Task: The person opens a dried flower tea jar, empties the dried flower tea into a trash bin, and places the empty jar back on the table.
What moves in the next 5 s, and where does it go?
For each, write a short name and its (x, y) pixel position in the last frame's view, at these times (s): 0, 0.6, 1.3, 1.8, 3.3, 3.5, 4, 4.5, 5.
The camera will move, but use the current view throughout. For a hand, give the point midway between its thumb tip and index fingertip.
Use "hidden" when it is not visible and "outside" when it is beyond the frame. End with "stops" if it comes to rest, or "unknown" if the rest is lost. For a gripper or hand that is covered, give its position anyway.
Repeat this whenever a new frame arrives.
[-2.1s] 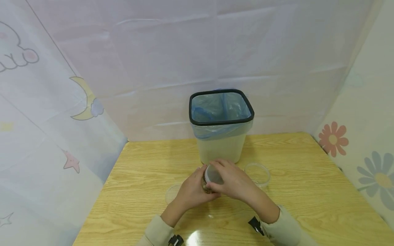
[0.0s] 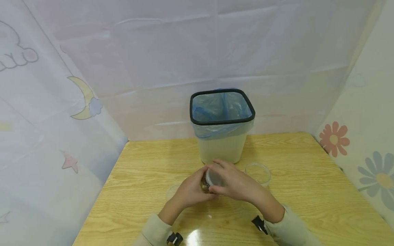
right hand: (212, 178) (211, 175) (208, 185) (207, 177) (210, 174) (209, 177) (207, 185) (207, 178) (208, 173)

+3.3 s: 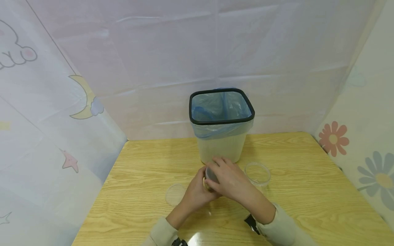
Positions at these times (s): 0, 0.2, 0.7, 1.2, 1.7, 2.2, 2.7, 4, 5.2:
right hand: (209, 174) (209, 176) (207, 185) (206, 178) (207, 173) (206, 183) (207, 179) stops

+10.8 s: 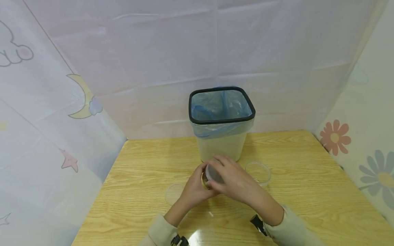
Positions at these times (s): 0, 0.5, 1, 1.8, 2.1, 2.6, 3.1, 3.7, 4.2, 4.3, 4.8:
clear jar of dried flower tea: (211, 179) (210, 180) (211, 186) (212, 187) (212, 187) (211, 185) (209, 183) (207, 180) (203, 178) (202, 177) (194, 175)
translucent round jar lid: (217, 172) (216, 172) (214, 179) (215, 178) (216, 175) (222, 173) (231, 171) (250, 167) (268, 166) (272, 166) (286, 168)
left hand: (220, 175) (219, 176) (218, 182) (218, 183) (218, 182) (216, 183) (213, 182) (211, 180) (207, 179) (206, 178) (199, 175)
right hand: (211, 174) (211, 173) (210, 181) (211, 180) (212, 179) (216, 176) (227, 171) (245, 166) (264, 165) (268, 165) (282, 167)

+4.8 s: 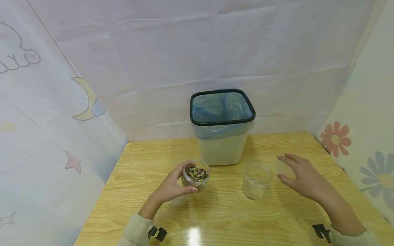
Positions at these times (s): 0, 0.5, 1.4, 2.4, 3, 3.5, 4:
clear jar of dried flower tea: (195, 176) (190, 172) (184, 155) (180, 137) (179, 127) (176, 120) hidden
translucent round jar lid: (286, 169) (293, 175) (290, 188) (289, 194) stops
left hand: (200, 176) (195, 172) (188, 156) (184, 137) (184, 128) (182, 120) unknown
right hand: (282, 168) (290, 175) (287, 188) (286, 193) (285, 195) (285, 197) unknown

